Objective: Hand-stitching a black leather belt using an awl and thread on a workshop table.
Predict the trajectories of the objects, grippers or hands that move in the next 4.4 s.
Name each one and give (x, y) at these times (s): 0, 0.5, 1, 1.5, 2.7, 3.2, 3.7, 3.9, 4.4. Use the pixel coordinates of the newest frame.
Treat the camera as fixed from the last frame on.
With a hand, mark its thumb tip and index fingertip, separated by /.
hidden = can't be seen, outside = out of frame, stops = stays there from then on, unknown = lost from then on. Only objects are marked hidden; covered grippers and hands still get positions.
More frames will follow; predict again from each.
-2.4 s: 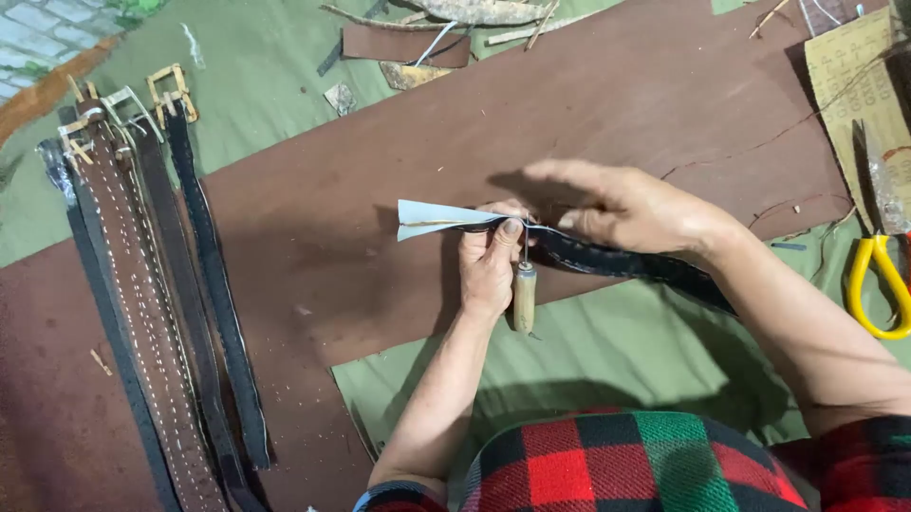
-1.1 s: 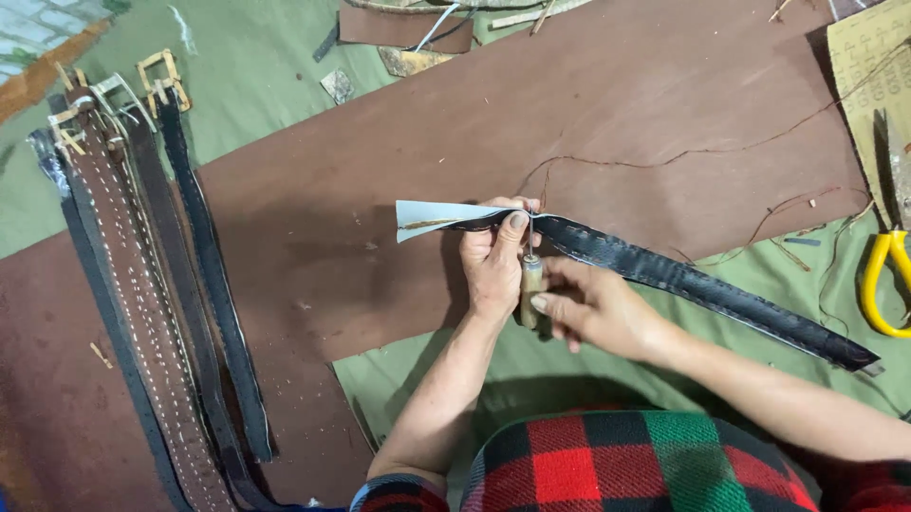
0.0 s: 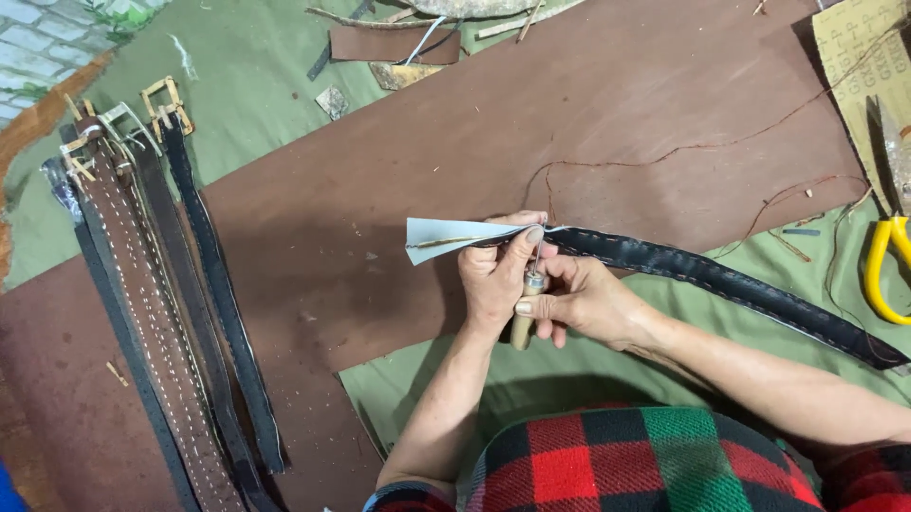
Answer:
black leather strap with pale backing: (648, 257) (636, 255) (636, 253) (644, 260) (636, 263) (630, 265) (632, 260) (632, 257) (611, 230)
wooden-handled awl: (528, 302) (518, 292) (521, 288) (527, 308) (524, 303) (522, 303) (532, 303) (532, 303) (546, 287)
reddish-brown thread: (683, 148) (677, 148) (676, 149) (678, 149) (674, 150) (674, 149) (676, 152) (676, 155) (660, 159)
left hand: (537, 227)/(536, 215) (527, 226)/(527, 214) (527, 228)/(527, 217) (535, 234)/(536, 225) (535, 234)/(532, 224) (532, 230)/(531, 222) (526, 236)/(528, 237) (528, 241)/(526, 240) (519, 217)/(522, 212)
right hand: (515, 310)/(519, 294) (511, 303)/(523, 298) (508, 302)/(501, 257) (539, 320)/(556, 310) (546, 218)/(545, 215) (530, 218)/(538, 216) (549, 234)/(551, 235) (548, 230)/(549, 233) (625, 201)/(629, 197)

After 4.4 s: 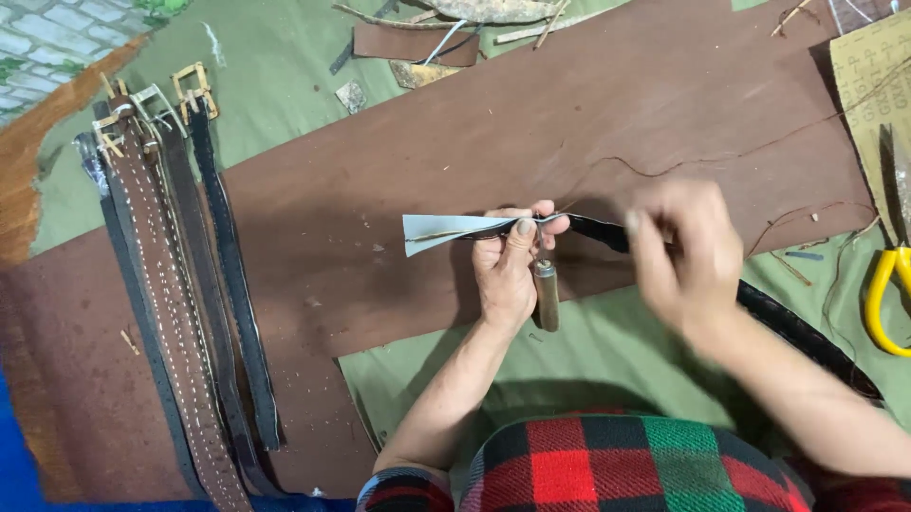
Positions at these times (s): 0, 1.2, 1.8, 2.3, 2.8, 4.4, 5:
black leather strap with pale backing: (615, 238) (664, 206) (669, 205) (669, 214) (655, 208) (662, 204) (664, 197)
wooden-handled awl: (547, 289) (583, 274) (575, 271) (613, 254) (619, 248) (625, 275) (625, 275)
reddish-brown thread: (669, 171) (699, 164) (639, 139) (596, 120) (582, 133) hidden hidden
left hand: (526, 219)/(529, 214) (530, 188)/(536, 177) (527, 187)/(534, 176) (525, 192)/(531, 177) (525, 187)/(532, 173) (523, 182)/(527, 174) (537, 184)/(538, 182)
right hand: (630, 210)/(634, 206) (580, 243)/(561, 264) (568, 292)/(571, 312) (602, 267)/(590, 272) (587, 256)/(586, 232) outside/(734, 510) (558, 188)/(552, 180)

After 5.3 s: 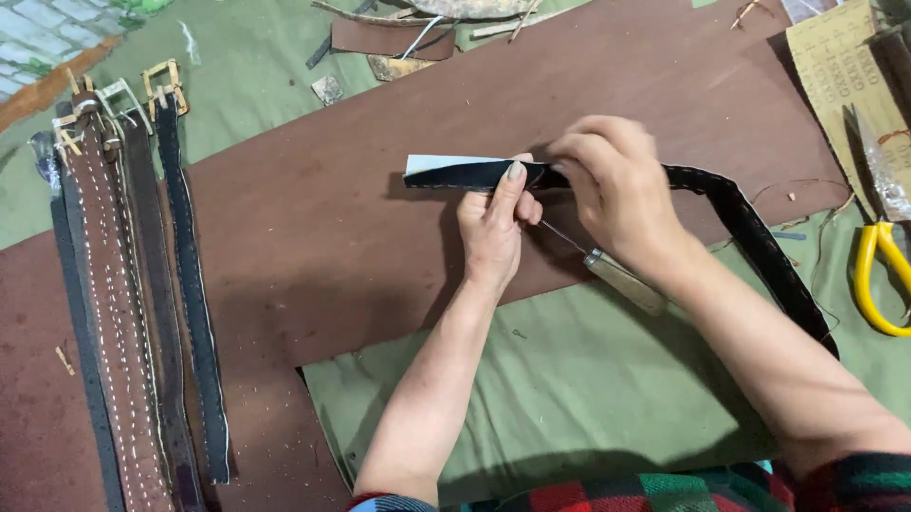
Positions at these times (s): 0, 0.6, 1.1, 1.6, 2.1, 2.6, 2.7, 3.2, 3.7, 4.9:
black leather strap with pale backing: (672, 178) (649, 184) (638, 191) (658, 193) (603, 203) (605, 206) (605, 205) (592, 227) (588, 245) (611, 247)
wooden-handled awl: (612, 273) (623, 262) (761, 238) (667, 202) (574, 168) (575, 173) (577, 177) (577, 204) (569, 218) (569, 190)
reddish-brown thread: hidden (558, 267) (604, 265) (643, 300) (628, 279) (629, 279) (629, 279) hidden hidden (803, 219)
left hand: (518, 164)/(528, 161) (517, 166)/(528, 165) (515, 166)/(531, 171) (525, 171)/(534, 162) (525, 179)/(534, 171) (531, 185)/(541, 173) (529, 187)/(539, 174) (534, 195)/(546, 187) (547, 209)/(549, 216) (568, 185)/(575, 203)
right hand: (564, 163)/(557, 153) (659, 304)/(616, 259) (754, 268)/(738, 244) (761, 221)/(770, 168) (583, 173)/(554, 179) (587, 174)/(559, 183) (587, 176)/(560, 186) (575, 200)/(548, 211) (553, 223)/(528, 223) (594, 210)/(576, 207)

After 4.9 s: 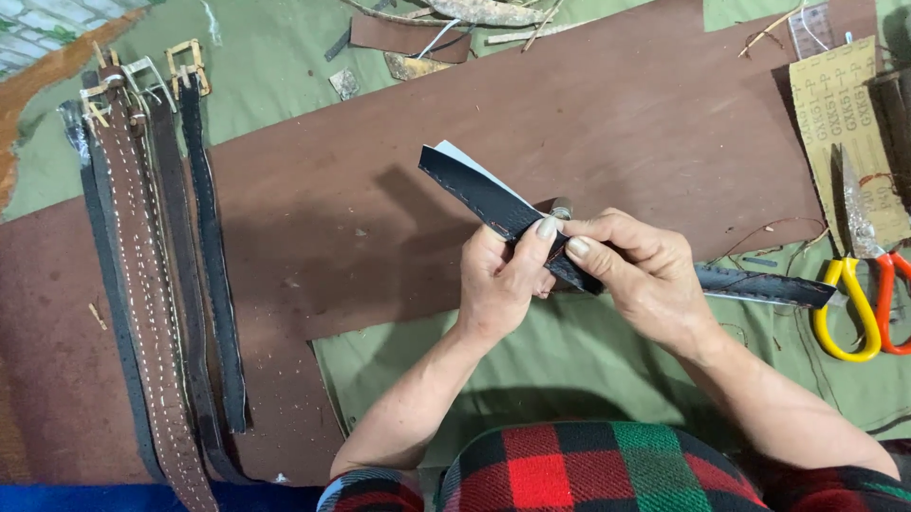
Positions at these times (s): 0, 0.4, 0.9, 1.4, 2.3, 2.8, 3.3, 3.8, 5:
black leather strap with pale backing: (584, 277) (574, 268) (577, 265) (571, 267) (593, 266) (591, 281) (603, 329) (592, 364) (589, 385)
wooden-handled awl: (561, 210) (557, 205) (558, 200) (554, 212) (545, 233) (540, 246) (575, 281) (576, 310) (593, 321)
reddish-brown thread: (740, 277) (718, 268) (711, 240) (721, 289) (743, 274) (768, 257) (775, 267) (747, 283) (757, 292)
left hand: (553, 220)/(559, 235) (546, 219)/(556, 225) (551, 225)/(563, 224) (531, 223)/(546, 222) (540, 223)/(548, 217) (520, 257)/(532, 246) (531, 289)/(543, 273) (526, 309)/(531, 294) (518, 316)/(541, 311)
right hand: (573, 244)/(559, 239) (576, 239)/(557, 229) (579, 238)/(564, 228) (573, 224)/(546, 224) (582, 210)/(554, 221) (640, 270)/(634, 266) (591, 280)/(571, 232) (586, 324)/(561, 298) (609, 343)/(582, 304)

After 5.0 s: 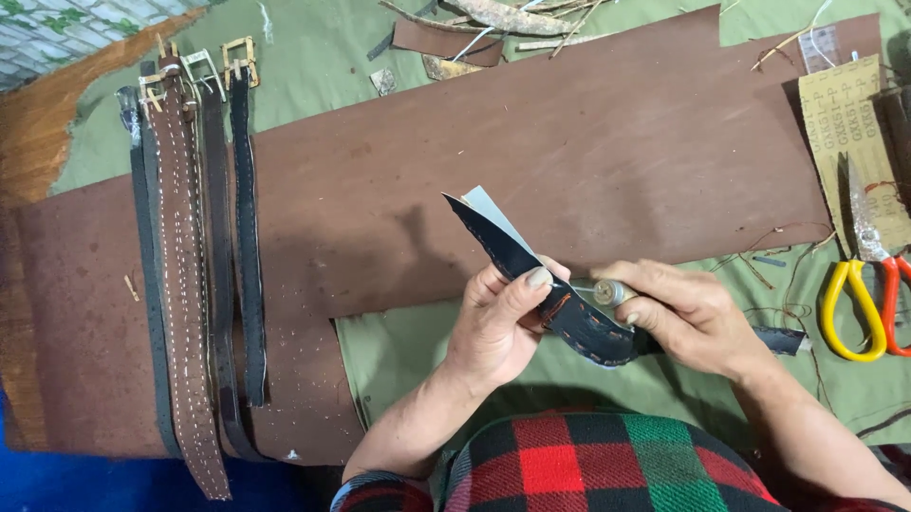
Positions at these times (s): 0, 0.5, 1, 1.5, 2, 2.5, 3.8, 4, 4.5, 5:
black leather strap with pale backing: (605, 341) (604, 343) (605, 338) (608, 335) (617, 337) (596, 247) (652, 227) (645, 231) (658, 224) (659, 230)
wooden-handled awl: (609, 292) (614, 290) (616, 287) (615, 286) (607, 298) (560, 208) (590, 184) stops
reddish-brown thread: (762, 253) (757, 248) (756, 247) (756, 246) (757, 245) (756, 303) (642, 237) (647, 226) (629, 233) (625, 236)
left hand: (542, 277)/(563, 276) (546, 278)/(565, 278) (546, 274)/(563, 279) (541, 267)/(559, 272) (548, 269)/(565, 274) (552, 226)/(559, 225) (610, 226)/(611, 208) (615, 226)/(617, 210) stops
right hand: (623, 310)/(599, 277) (623, 308)/(606, 273) (622, 305)/(610, 268) (621, 302)/(610, 271) (625, 300)/(591, 293) (577, 268)/(589, 239) (657, 245)/(659, 253) (665, 227)/(661, 241) (633, 244)/(632, 239) (631, 250)/(625, 244)

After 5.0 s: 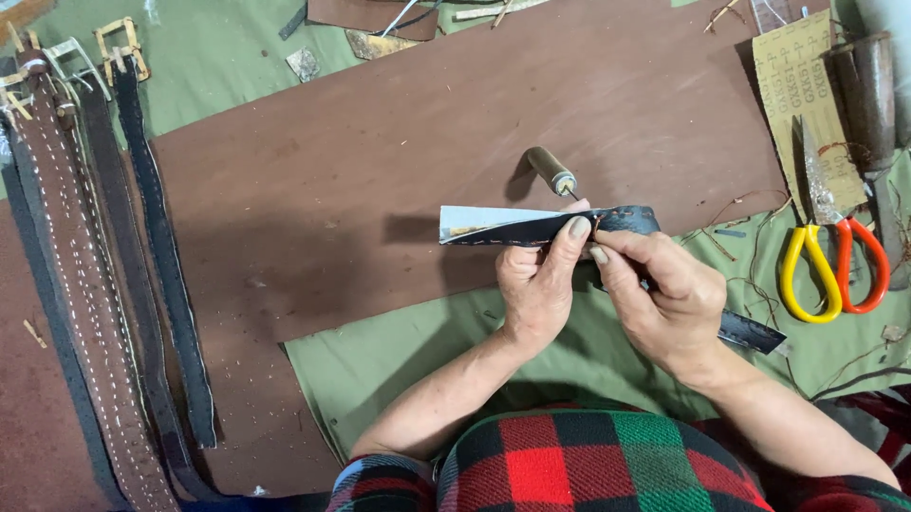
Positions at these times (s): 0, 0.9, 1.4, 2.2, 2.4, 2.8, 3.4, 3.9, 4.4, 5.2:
black leather strap with pale backing: (629, 220) (616, 229) (585, 263) (595, 331) (588, 327) (582, 329) (576, 291) (590, 305) (588, 303) (593, 321)
wooden-handled awl: (554, 174) (547, 176) (537, 180) (577, 260) (576, 273) (578, 286) (558, 254) (585, 264) (577, 266) (571, 279)
reddish-brown thread: (595, 232) (577, 238) (540, 276) (555, 304) (549, 292) (543, 299) (560, 272) (559, 284) (552, 275) (556, 283)
left hand: (586, 222)/(583, 205) (563, 225)/(565, 209) (521, 220)/(535, 210) (545, 282)/(562, 280) (536, 275)/(555, 273) (534, 274)/(556, 277) (533, 255)/(547, 260) (545, 260)/(559, 261) (534, 254)/(530, 275) (541, 274)/(548, 266)
right hand: (602, 246)/(596, 241) (580, 263)/(576, 257) (540, 308)/(537, 313) (592, 292)/(557, 242) (590, 284)/(562, 273) (592, 300)/(562, 287) (602, 288)/(599, 270) (594, 282)/(571, 231) (581, 272)/(568, 276) (574, 283)/(558, 283)

